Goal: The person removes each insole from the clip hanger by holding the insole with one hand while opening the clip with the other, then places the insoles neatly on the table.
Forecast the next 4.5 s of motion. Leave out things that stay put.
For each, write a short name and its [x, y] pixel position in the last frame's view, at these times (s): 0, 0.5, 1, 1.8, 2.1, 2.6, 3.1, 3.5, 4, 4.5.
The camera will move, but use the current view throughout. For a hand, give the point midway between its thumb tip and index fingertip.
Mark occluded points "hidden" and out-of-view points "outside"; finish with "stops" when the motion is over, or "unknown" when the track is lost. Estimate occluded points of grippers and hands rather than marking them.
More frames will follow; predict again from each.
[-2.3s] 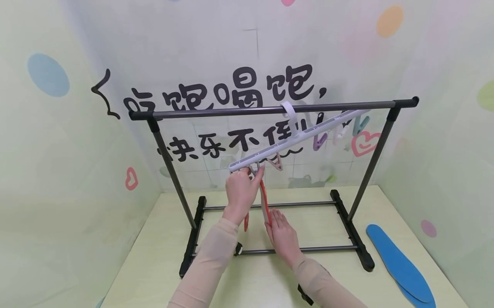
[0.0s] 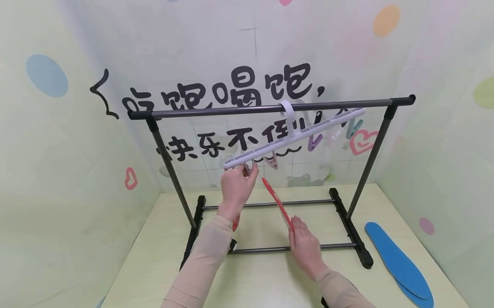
red patterned insole: [279, 205] [291, 203] [298, 206] [312, 213] [322, 218] [345, 228] [370, 236] [389, 239] [397, 241] [392, 249]
left hand: [246, 170] [247, 170] [248, 177] [260, 207] [261, 212] [263, 226] [265, 235] [264, 238] stops
right hand: [284, 224] [295, 223] [304, 224] [323, 231] [334, 236] [357, 248] [383, 255] [402, 261] [406, 261] [393, 264]

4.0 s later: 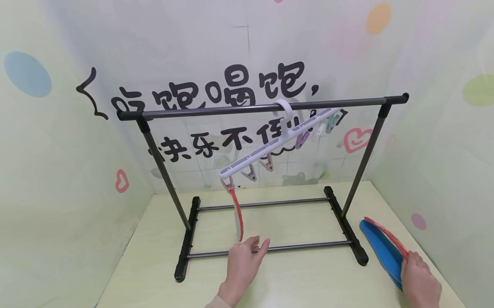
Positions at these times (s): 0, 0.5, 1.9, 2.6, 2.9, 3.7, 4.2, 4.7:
red patterned insole: [391, 238] [386, 246] [394, 257] stops
left hand: [259, 239] [259, 240] [244, 240] [213, 212] [207, 202] [210, 187] [220, 180] [225, 181]
right hand: [400, 257] [388, 261] [306, 231] [269, 227] [257, 225] [238, 224] [233, 223] [231, 224]

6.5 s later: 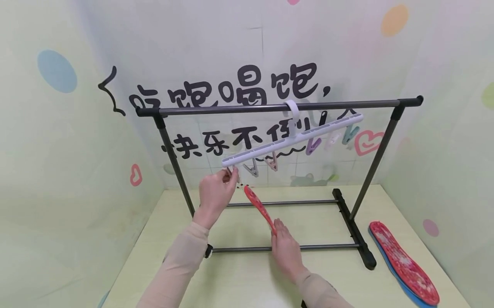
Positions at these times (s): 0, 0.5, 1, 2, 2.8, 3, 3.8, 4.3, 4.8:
red patterned insole: [261, 210] [274, 211] [280, 212] [289, 215] [316, 221] [328, 221] [360, 224] [390, 230] [402, 236]
lavender clip hanger: [294, 139] [294, 139] [284, 142] stops
left hand: [229, 174] [226, 175] [232, 188] [239, 205] [238, 209] [241, 215] [254, 232] [254, 235] [251, 235]
right hand: [266, 227] [281, 228] [288, 228] [301, 228] [329, 232] [340, 234] [375, 239] [404, 246] [417, 252]

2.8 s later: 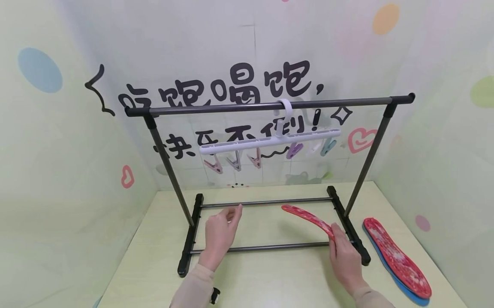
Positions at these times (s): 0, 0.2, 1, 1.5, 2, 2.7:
red patterned insole: [311, 219] [323, 219] [354, 221] [383, 226] [395, 232] [390, 244]
left hand: [233, 209] [236, 215] [250, 232] [249, 235] [247, 235] [245, 236]
right hand: [324, 230] [335, 232] [370, 235] [398, 241] [410, 247] [393, 256]

